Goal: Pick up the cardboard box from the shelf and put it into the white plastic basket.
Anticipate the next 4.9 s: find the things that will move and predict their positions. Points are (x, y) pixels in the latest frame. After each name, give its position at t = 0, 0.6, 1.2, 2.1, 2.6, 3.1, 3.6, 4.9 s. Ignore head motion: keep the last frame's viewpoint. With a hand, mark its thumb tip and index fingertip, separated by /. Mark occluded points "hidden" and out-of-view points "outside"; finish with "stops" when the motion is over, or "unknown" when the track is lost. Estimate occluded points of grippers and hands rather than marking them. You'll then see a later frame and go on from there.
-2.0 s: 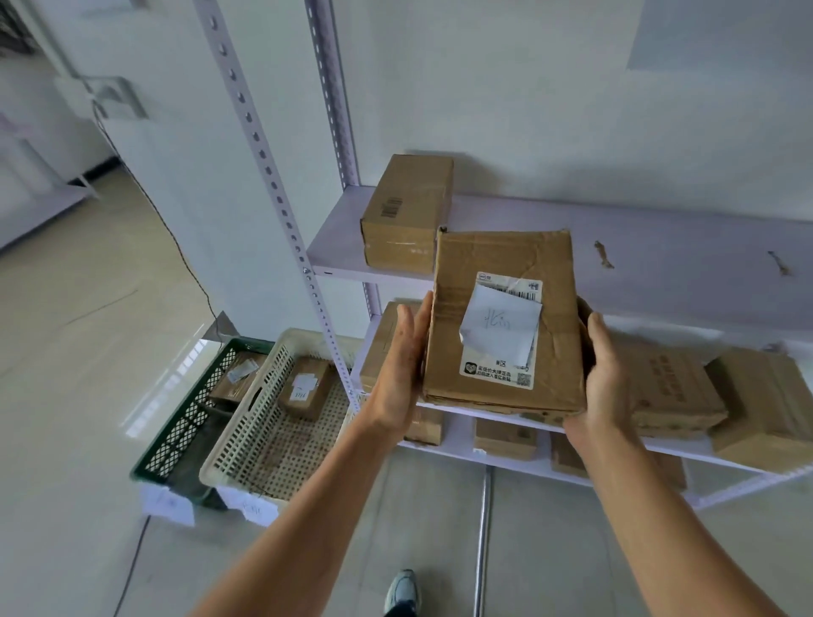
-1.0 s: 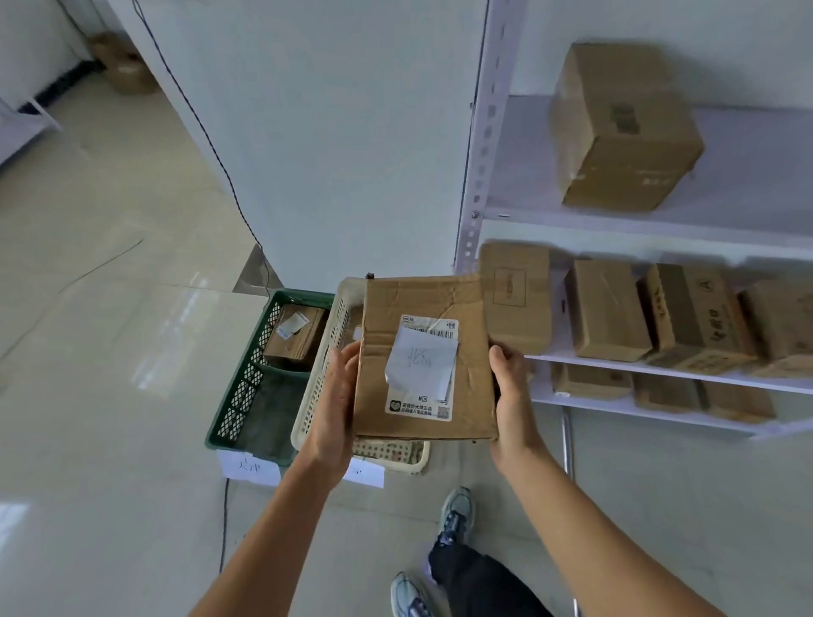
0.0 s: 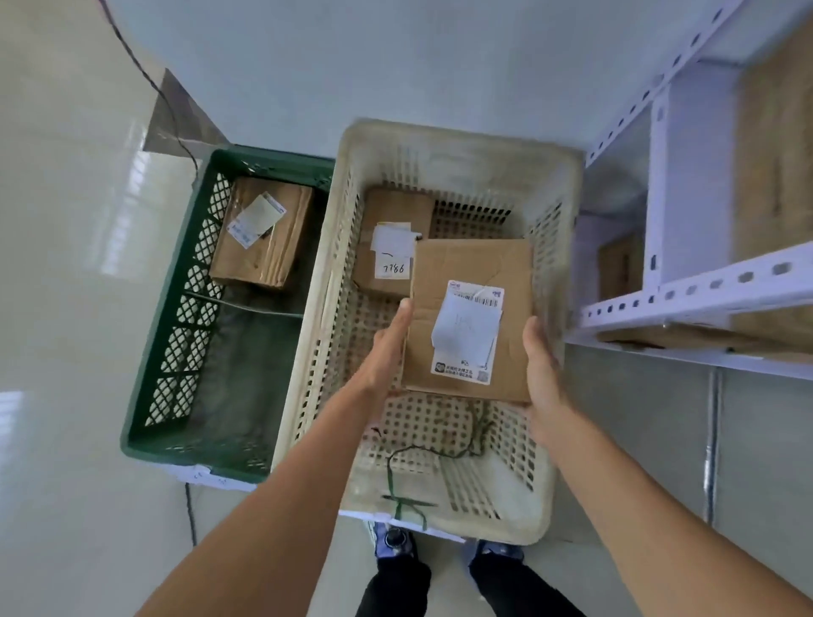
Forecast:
wide cardboard box with white label and paper note: (469, 318) (470, 250) (478, 256) stops
left hand: (415, 292)/(413, 315) (441, 245)/(432, 253) (413, 251)/(422, 258) unknown
right hand: (530, 314)/(522, 317) (508, 276)/(507, 272) (505, 267)/(502, 272) unknown

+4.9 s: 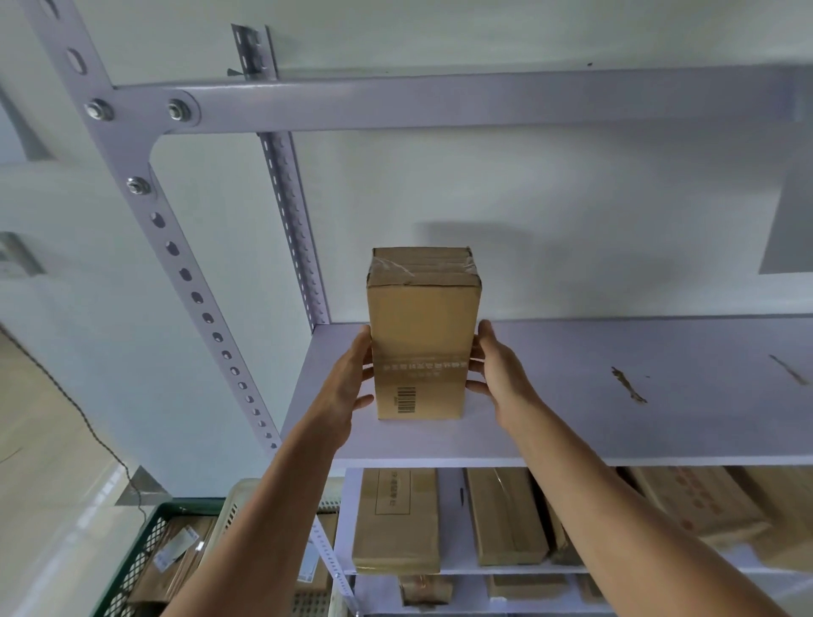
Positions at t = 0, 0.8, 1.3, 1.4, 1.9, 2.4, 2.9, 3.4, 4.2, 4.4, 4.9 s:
long narrow cardboard box with barcode and handwriting: (423, 333) (422, 364) (418, 358) (417, 361) (411, 439) outside outside outside outside outside outside
left hand: (363, 322)/(387, 338) (350, 332)/(389, 342) (352, 336)/(394, 318) (350, 338)/(400, 320) (343, 407)/(404, 397) (278, 609)/(353, 584) outside outside outside outside outside
right hand: (483, 325)/(450, 344) (479, 325)/(446, 331) (479, 337)/(457, 333) (480, 339)/(456, 333) (488, 411)/(461, 403) outside/(430, 585) outside outside outside outside outside

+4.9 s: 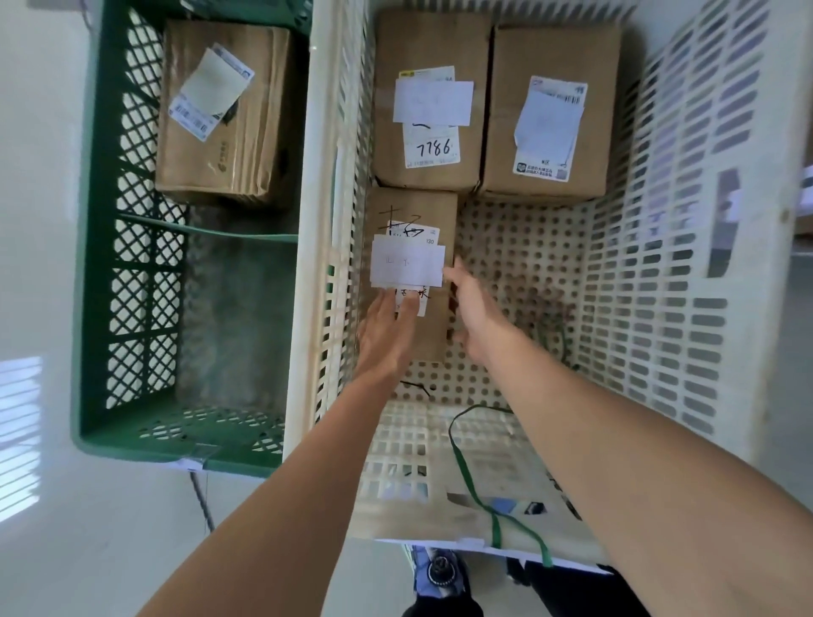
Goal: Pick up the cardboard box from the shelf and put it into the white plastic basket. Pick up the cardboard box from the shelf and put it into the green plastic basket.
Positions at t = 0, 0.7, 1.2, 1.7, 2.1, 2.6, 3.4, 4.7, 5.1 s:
long narrow cardboard box with barcode and handwriting: (409, 271) (428, 283) stops

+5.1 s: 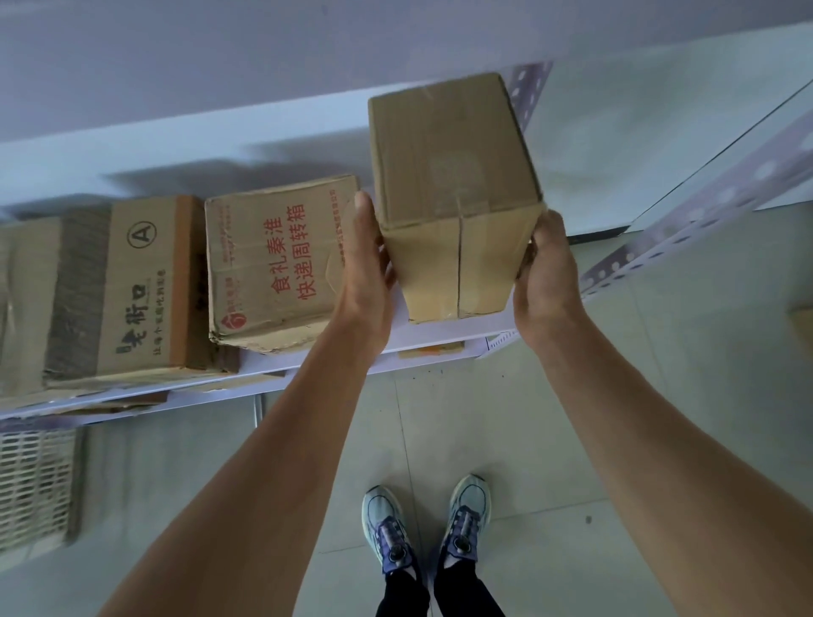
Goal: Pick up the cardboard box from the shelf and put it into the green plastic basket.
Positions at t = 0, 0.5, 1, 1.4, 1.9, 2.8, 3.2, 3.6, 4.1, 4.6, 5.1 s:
tall taped cardboard box with red-marked label: (455, 197) (461, 223) (475, 272) (476, 254) (475, 245) (460, 320) outside hidden hidden hidden hidden
left hand: (357, 200)/(405, 200) (355, 211)/(430, 251) (371, 235)/(423, 245) (397, 256)/(445, 248) (387, 273)/(425, 249) (295, 349)/(372, 290) unknown
right hand: (524, 212)/(502, 222) (524, 255)/(496, 246) (550, 254)/(495, 239) (538, 257)/(489, 257) (535, 271)/(497, 266) (575, 321)/(499, 314) (420, 575)/(287, 608) unknown

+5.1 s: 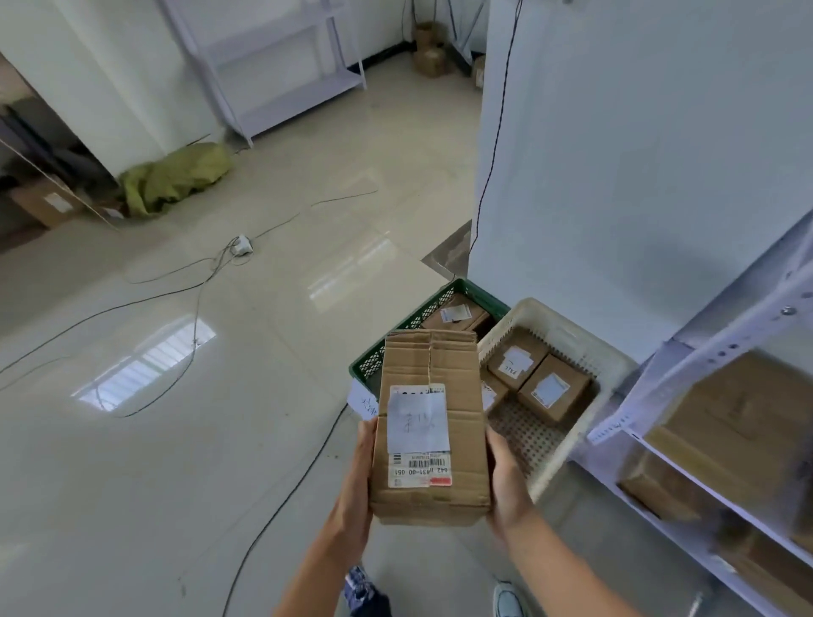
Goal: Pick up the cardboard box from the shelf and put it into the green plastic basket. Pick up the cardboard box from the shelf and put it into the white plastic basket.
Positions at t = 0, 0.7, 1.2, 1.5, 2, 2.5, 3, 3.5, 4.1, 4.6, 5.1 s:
tall taped cardboard box with red-marked label: (431, 425) (354, 349) (379, 338) (391, 346) (396, 363) (400, 360) (397, 362) (392, 366) (392, 366) hidden hidden
left hand: (369, 421)/(412, 421) (300, 313)/(332, 330) (348, 290)/(360, 313) (369, 309)/(378, 323) (385, 326)/(391, 343) (391, 328)/(388, 348) (386, 345)/(382, 357) (390, 321)/(394, 335) (445, 213)/(466, 236) (579, 304)/(608, 331) outside
right hand: (483, 420)/(441, 419) (371, 347)/(362, 337) (394, 337)/(392, 326) (399, 348)/(395, 340) (405, 363)/(405, 359) (404, 365)/(408, 364) (398, 371)/(401, 358) (413, 343)/(422, 346) (468, 259)/(489, 264) (613, 404)/(669, 409) outside

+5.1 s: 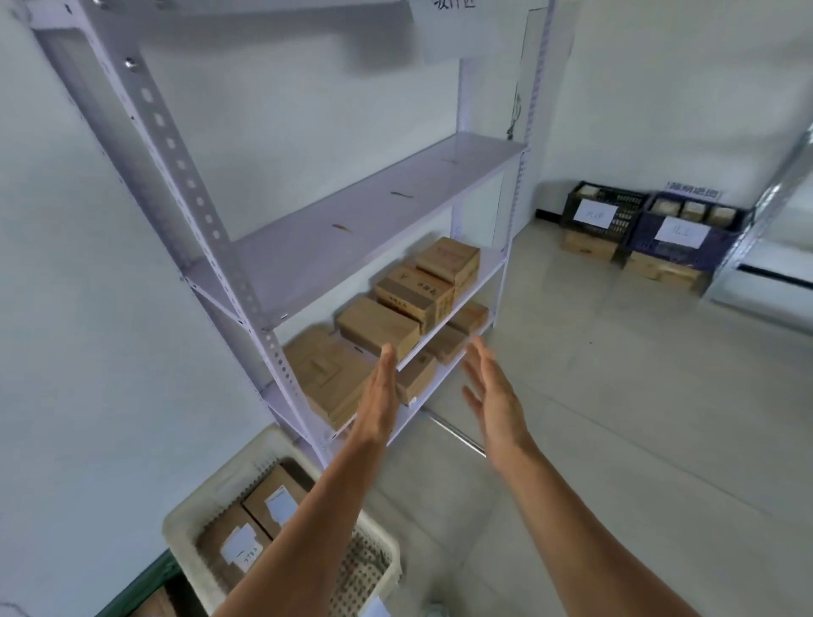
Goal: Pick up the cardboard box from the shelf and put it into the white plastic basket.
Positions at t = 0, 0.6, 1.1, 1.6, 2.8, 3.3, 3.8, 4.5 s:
left hand: (389, 344)/(392, 344) (453, 239)/(456, 254) (481, 220)/(480, 237) (485, 220)/(477, 238) (424, 252)/(440, 255) (422, 251)/(439, 255) (432, 254)/(441, 259) (430, 254)/(437, 261)
right hand: (482, 349)/(471, 332) (533, 248)/(526, 245) (553, 217)/(543, 219) (541, 197)/(530, 203) (456, 233)/(454, 249) (466, 222)/(461, 235) (474, 238)/(468, 245) (472, 230)/(463, 246)

